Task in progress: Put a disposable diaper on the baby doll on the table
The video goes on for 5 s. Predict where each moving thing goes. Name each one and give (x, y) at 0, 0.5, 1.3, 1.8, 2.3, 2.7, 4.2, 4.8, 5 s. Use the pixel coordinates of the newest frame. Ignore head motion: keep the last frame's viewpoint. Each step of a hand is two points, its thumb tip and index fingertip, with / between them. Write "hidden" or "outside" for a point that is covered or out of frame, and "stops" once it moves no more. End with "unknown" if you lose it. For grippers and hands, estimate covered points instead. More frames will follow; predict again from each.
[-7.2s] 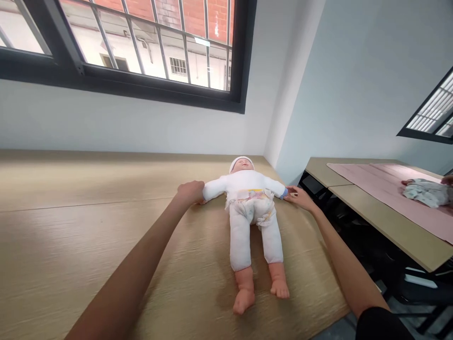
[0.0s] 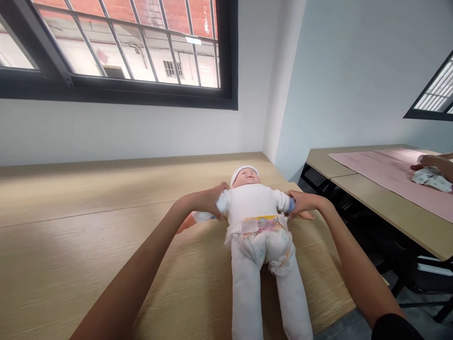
baby doll in white outfit and diaper: (258, 230) (255, 229) (256, 226) (255, 222) (252, 214) stops
left hand: (223, 220)/(229, 195) (213, 224)/(215, 214) (222, 223)/(236, 191) (218, 217)/(230, 191) unknown
right hand: (288, 218)/(282, 203) (287, 217)/(283, 211) (277, 213)/(267, 193) (280, 206)/(277, 191) (282, 191)/(281, 190) (282, 190)/(281, 190) (297, 190)/(297, 191) (291, 192)/(290, 189) (291, 191)/(293, 191)

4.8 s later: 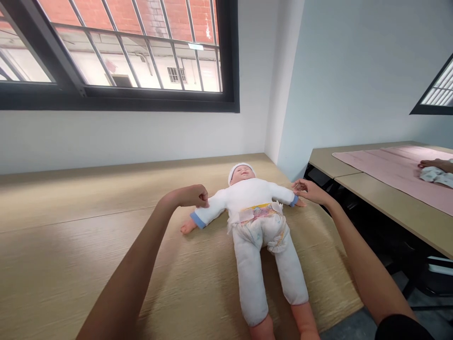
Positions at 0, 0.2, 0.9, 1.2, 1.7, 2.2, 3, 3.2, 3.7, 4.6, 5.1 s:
left hand: (205, 208)/(200, 205) (202, 208)/(198, 206) (212, 200)/(207, 201) (222, 202)/(213, 201) (220, 204)/(214, 204) (228, 206)/(226, 202) (223, 213)/(222, 209) (224, 210)/(224, 209) (227, 206)/(228, 203) (230, 202)/(229, 201) (228, 201)/(228, 199)
right hand: (294, 192)/(293, 189) (294, 191)/(296, 191) (290, 189)/(289, 185) (282, 190)/(282, 184) (285, 189)/(286, 188) (273, 199)/(271, 193) (278, 204)/(275, 203) (277, 201)/(278, 201) (277, 194)/(279, 195) (308, 178)/(311, 166) (295, 184)/(292, 181)

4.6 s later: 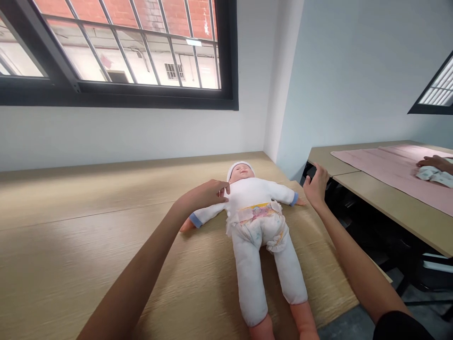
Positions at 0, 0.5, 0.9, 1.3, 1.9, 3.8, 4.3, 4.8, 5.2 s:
left hand: (229, 200)/(227, 199) (227, 199)/(227, 197) (238, 191)/(240, 191) (240, 189)/(239, 194) (245, 191)/(248, 183) (257, 195)/(268, 199) (256, 198)/(269, 200) (257, 198)/(269, 197) (250, 188)/(263, 188)
right hand: (307, 177)/(311, 165) (294, 182)/(292, 179) (267, 192)/(264, 192) (266, 192)/(265, 194) (267, 193)/(263, 187) (273, 203)/(268, 192) (274, 205)/(269, 190) (274, 205)/(270, 186) (277, 204)/(271, 189)

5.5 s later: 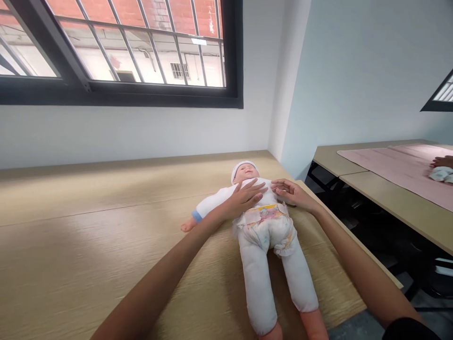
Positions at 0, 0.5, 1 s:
left hand: (262, 196)/(270, 191) (253, 181)/(262, 187) (246, 171)/(238, 171)
right hand: (277, 190)/(271, 184) (271, 183)/(268, 180) (252, 174)/(246, 173)

